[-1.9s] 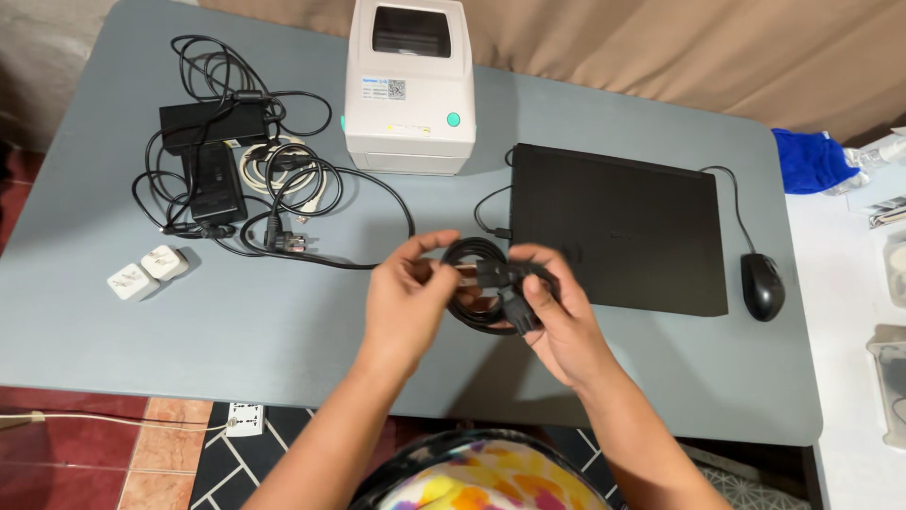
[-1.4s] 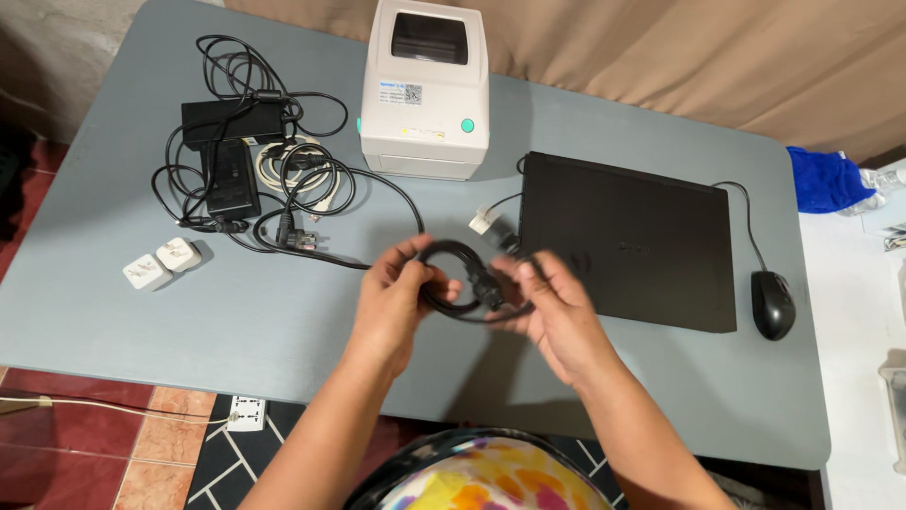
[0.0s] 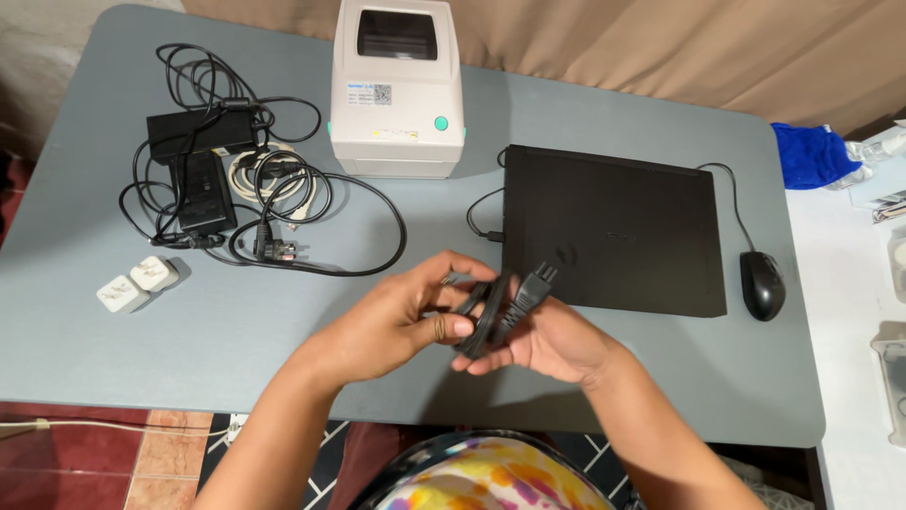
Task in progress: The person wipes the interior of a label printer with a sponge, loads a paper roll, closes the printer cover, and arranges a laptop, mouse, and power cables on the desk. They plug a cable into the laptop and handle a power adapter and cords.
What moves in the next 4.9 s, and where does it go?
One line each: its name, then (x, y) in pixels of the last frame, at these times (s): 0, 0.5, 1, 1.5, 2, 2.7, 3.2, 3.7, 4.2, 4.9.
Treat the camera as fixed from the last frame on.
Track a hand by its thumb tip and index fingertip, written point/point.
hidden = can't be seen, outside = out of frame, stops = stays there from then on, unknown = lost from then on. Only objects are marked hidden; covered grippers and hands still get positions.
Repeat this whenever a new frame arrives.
black three-prong power cord: (493, 312) (426, 243) (451, 269) (464, 317) (467, 255) (510, 295) (457, 286) (414, 294) (501, 313) (501, 330)
left hand: (468, 327)/(492, 280) (351, 245)/(350, 241) (337, 248)/(329, 275) (356, 301)/(323, 341) (389, 256)/(404, 233) (483, 306)/(470, 340) (430, 315)/(429, 316) (368, 315)/(366, 308) (395, 335)/(392, 334) (466, 333)/(454, 339)
right hand: (523, 292)/(473, 290) (589, 294)/(552, 272) (599, 339)/(575, 290) (581, 317)/(558, 301) (565, 286)/(536, 280) (606, 294)/(592, 282) (595, 307)/(589, 301) (576, 298)/(576, 321) (650, 328)/(656, 340) (503, 337)/(503, 343)

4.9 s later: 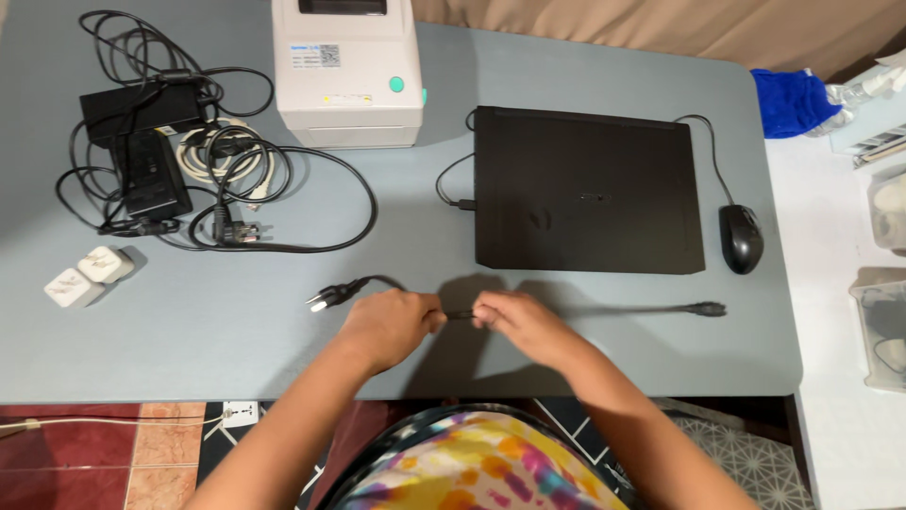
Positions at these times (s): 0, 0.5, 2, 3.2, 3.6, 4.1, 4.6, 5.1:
black three-prong power cord: (474, 313) (479, 307) (470, 321) (427, 309) stops
plain black power adapter with cable: (150, 176) (150, 176) (150, 176) (145, 179) (24, 150) outside (239, 83) (283, 126)
left hand: (441, 316)/(430, 323) (318, 329)/(304, 345) (245, 292)/(225, 286) (180, 195)/(105, 170) outside/(64, 143) outside/(34, 108) (37, 142)/(52, 125) (230, 198)/(290, 217)
right hand: (481, 316)/(483, 322) (573, 297)/(577, 306) (527, 302)/(535, 296) (212, 228)/(204, 221) (264, 205)/(261, 203) (45, 222)/(52, 141) (240, 115)/(218, 97) (294, 167)/(263, 138)

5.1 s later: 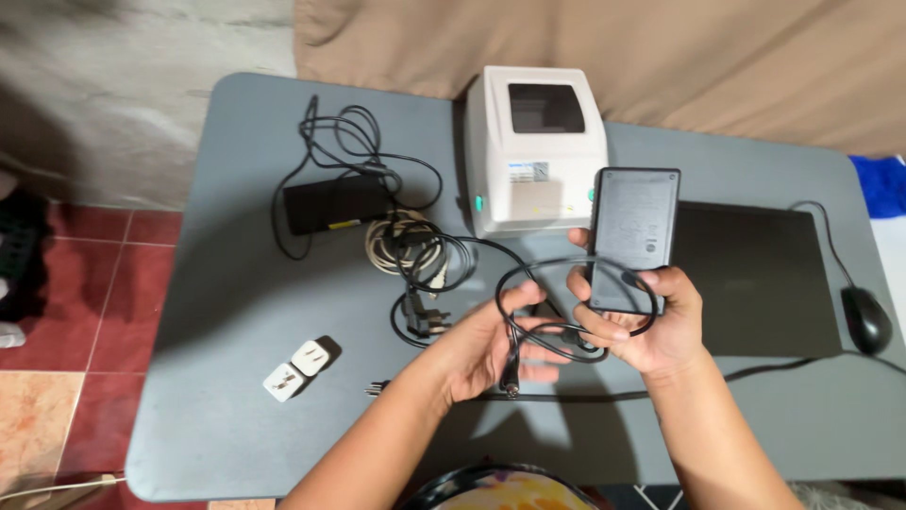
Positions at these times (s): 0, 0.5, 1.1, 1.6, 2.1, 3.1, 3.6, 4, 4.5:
plain black power adapter with cable: (631, 239) (713, 255) (394, 309) (349, 327) stops
black power brick with white and yellow labels and cable: (337, 203) (337, 203) (337, 203) (337, 203) (328, 187) (644, 420) (620, 431) (646, 453) (636, 393)
left hand: (518, 288)/(539, 298) (553, 307)/(576, 305) (337, 290)/(343, 280) (316, 242)/(326, 221) (348, 229)/(351, 162) (659, 478)/(620, 324) (640, 420)/(651, 393) (661, 399)/(638, 380) (655, 429)/(624, 377)
right hand: (656, 278)/(575, 240) (731, 266)/(662, 239) (410, 353)/(401, 280) (375, 351)/(349, 295) (402, 240)/(392, 223) (649, 363)/(643, 290) (700, 385)/(682, 388) (693, 433)/(660, 373) (671, 329)/(666, 327)

